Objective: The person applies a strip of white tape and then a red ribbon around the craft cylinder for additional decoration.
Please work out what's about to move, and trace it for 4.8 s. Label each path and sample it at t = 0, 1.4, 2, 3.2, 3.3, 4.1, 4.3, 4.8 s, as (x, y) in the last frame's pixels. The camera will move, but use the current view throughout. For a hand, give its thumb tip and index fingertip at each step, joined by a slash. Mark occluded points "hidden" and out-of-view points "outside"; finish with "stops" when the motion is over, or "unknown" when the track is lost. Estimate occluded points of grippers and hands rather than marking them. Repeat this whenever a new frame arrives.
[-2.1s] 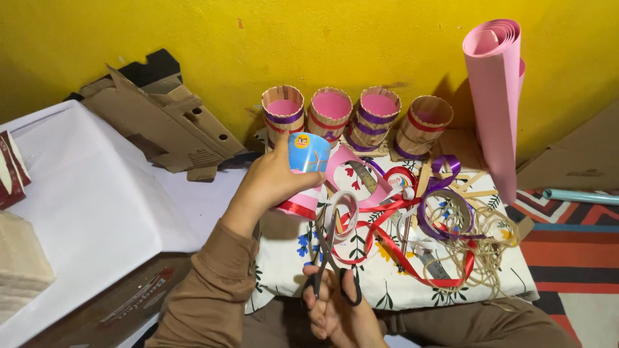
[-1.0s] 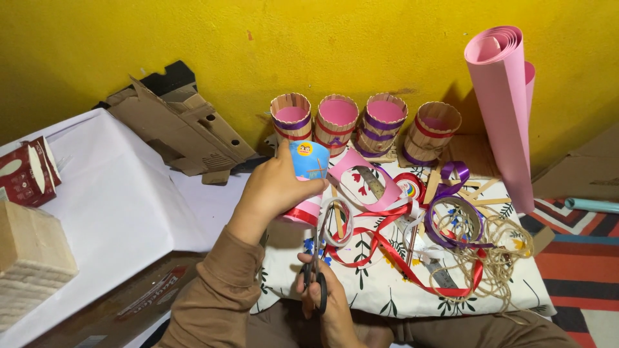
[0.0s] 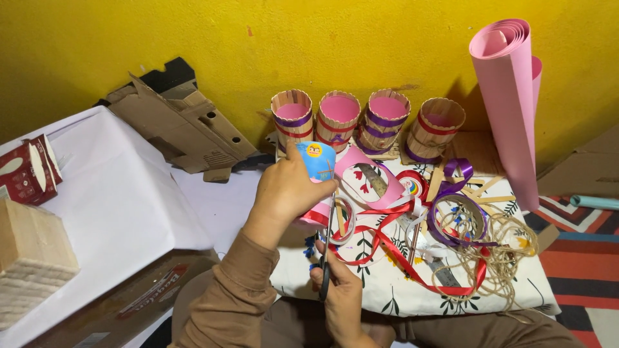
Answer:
blue and pink cylindrical coin bank: (315, 182) (304, 198) (299, 183) (298, 183) (298, 184) (302, 182) (317, 173) (325, 163)
black-handled scissors: (327, 246) (375, 227) (366, 235) stops
white tape roll: (339, 219) (326, 231) stops
left hand: (336, 182)/(296, 155) (294, 192)/(297, 170) (316, 190)/(274, 148) (316, 199)/(281, 164) (316, 200)/(283, 164) (322, 195)/(289, 162) (341, 185)/(294, 148) (347, 174)/(305, 139)
right hand: (313, 268)/(320, 242) (389, 253)/(395, 233) (323, 202)/(325, 177) (320, 210)/(324, 204) (321, 211)/(324, 206) (327, 203)/(332, 201) (338, 195)/(345, 193) (346, 186)/(351, 183)

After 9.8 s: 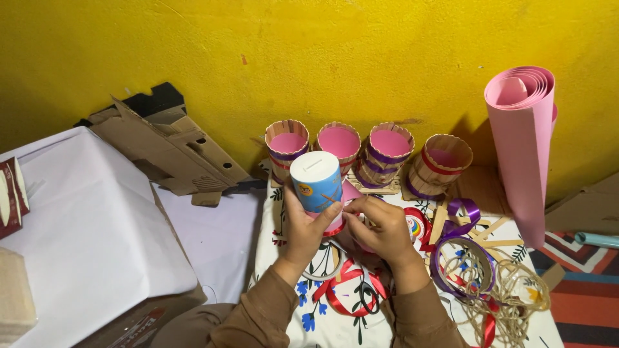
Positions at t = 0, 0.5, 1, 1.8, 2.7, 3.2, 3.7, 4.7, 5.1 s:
blue and pink cylindrical coin bank: (319, 191) (323, 191) (302, 185) (311, 194) (297, 180) (299, 182) (311, 189) (335, 196) (337, 203)
white tape backing strip: hidden hidden (322, 226) (388, 194) (388, 195) (379, 218) (379, 218) hidden hidden
wooden popsicle stick: hidden hidden hidden hidden hidden (435, 215) (432, 213) (423, 180) (384, 199)
left hand: (346, 204)/(301, 166) (346, 206)/(297, 170) (322, 199)/(276, 175) (321, 208)/(290, 171) (312, 186)/(269, 163) (306, 184)/(280, 159) (305, 176)/(296, 163) (335, 182)/(333, 167) (335, 189)/(331, 167)
right hand: (345, 214)/(345, 214) (347, 211)/(350, 212) (331, 243)/(341, 243) (464, 192)/(460, 191) (401, 179)/(392, 172) (437, 190)/(432, 187) (428, 213)/(436, 210) (440, 162)/(442, 151) (389, 191)/(394, 167)

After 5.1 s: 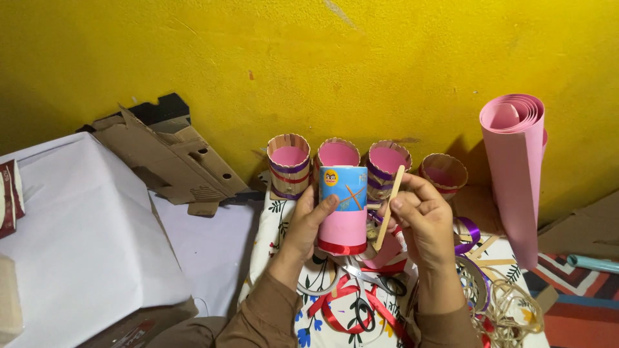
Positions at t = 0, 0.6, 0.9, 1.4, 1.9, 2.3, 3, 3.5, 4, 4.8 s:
wooden popsicle stick: (389, 208) (370, 216) (365, 218) (364, 218) (364, 216) (363, 216) (362, 217) (361, 217) stops
left hand: (342, 196)/(337, 176) (345, 196)/(342, 182) (347, 198)/(345, 185) (347, 197)/(346, 185) (347, 196)/(347, 186) (349, 195)/(347, 187) (351, 195)/(350, 194) (352, 199)/(350, 196) (370, 227)/(355, 200) (364, 230)/(349, 201)
right hand: (394, 200)/(399, 177) (372, 215)/(376, 199) (366, 217)/(368, 201) (362, 216)/(366, 200) (364, 213)/(368, 198) (364, 213)/(369, 196) (362, 214)/(368, 198) (360, 215)/(367, 198) (359, 216)/(366, 201) (357, 221)/(366, 206)

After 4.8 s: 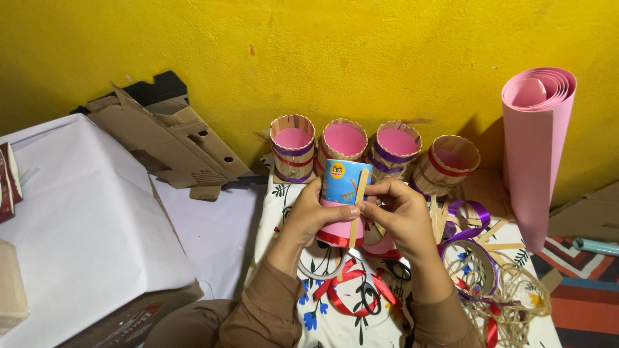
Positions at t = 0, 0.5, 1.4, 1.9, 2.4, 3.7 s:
blue and pink cylindrical coin bank: (343, 203) (344, 203) (336, 192) (341, 194) (371, 194) (336, 190)
wooden popsicle stick: (358, 208) (356, 206) (345, 196) (352, 201) (398, 193) (343, 199)
left hand: (363, 218)/(347, 187) (362, 217)/(347, 188) (354, 199)/(333, 175) (350, 202)/(335, 171) (280, 164)/(323, 148) (351, 201)/(317, 151)
right hand: (356, 208)/(365, 192) (355, 206)/(368, 201) (344, 223)/(371, 160) (349, 227)/(366, 155) (392, 221)/(374, 156) (344, 228)/(353, 166)

